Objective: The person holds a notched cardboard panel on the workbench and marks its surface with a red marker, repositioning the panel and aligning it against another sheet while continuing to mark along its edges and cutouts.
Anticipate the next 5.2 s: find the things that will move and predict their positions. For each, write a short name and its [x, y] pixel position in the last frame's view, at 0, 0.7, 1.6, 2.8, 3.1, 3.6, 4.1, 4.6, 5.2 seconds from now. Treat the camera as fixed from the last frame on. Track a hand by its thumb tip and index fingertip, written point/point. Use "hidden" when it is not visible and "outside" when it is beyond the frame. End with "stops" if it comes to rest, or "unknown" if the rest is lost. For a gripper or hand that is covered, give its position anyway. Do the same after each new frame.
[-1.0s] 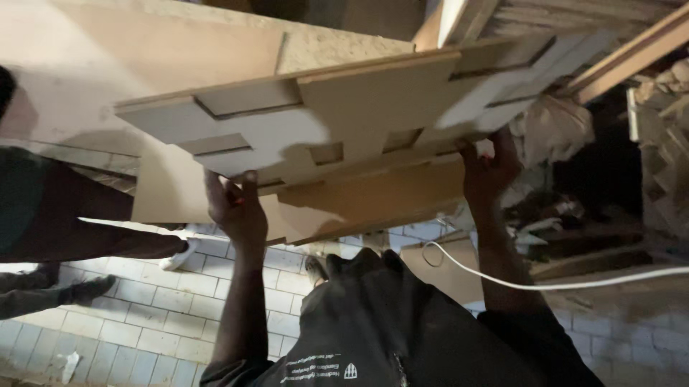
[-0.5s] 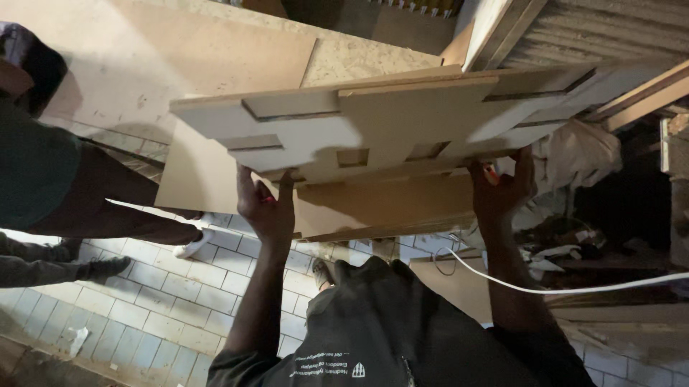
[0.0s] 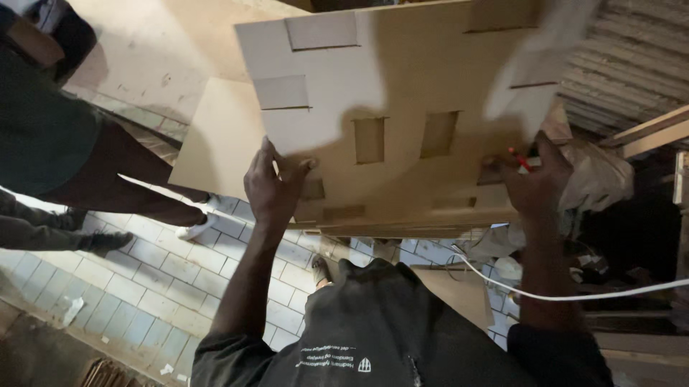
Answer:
notched cardboard panel: [403, 131] [385, 173] [373, 167] [370, 167] [371, 166] [372, 166] stops
red marker pencil: [520, 159] [486, 125] [321, 106] [301, 128] [317, 122] [318, 116] [322, 193] [324, 209] [321, 197]
left hand: [312, 162]/[276, 142] [316, 187]/[308, 178] [307, 183]/[313, 186] [305, 181]/[311, 184] [307, 182]/[312, 182] [305, 181]/[312, 181] [310, 183]/[315, 185] [308, 181]/[312, 181] [306, 179]/[312, 180]
right hand: [491, 160]/[519, 153] [475, 136]/[484, 141] [312, 108]/[312, 104] [303, 134]/[298, 131] [312, 128]/[310, 129] [312, 118]/[323, 125] [319, 192]/[318, 192] [317, 213]/[315, 211] [314, 202]/[321, 201]

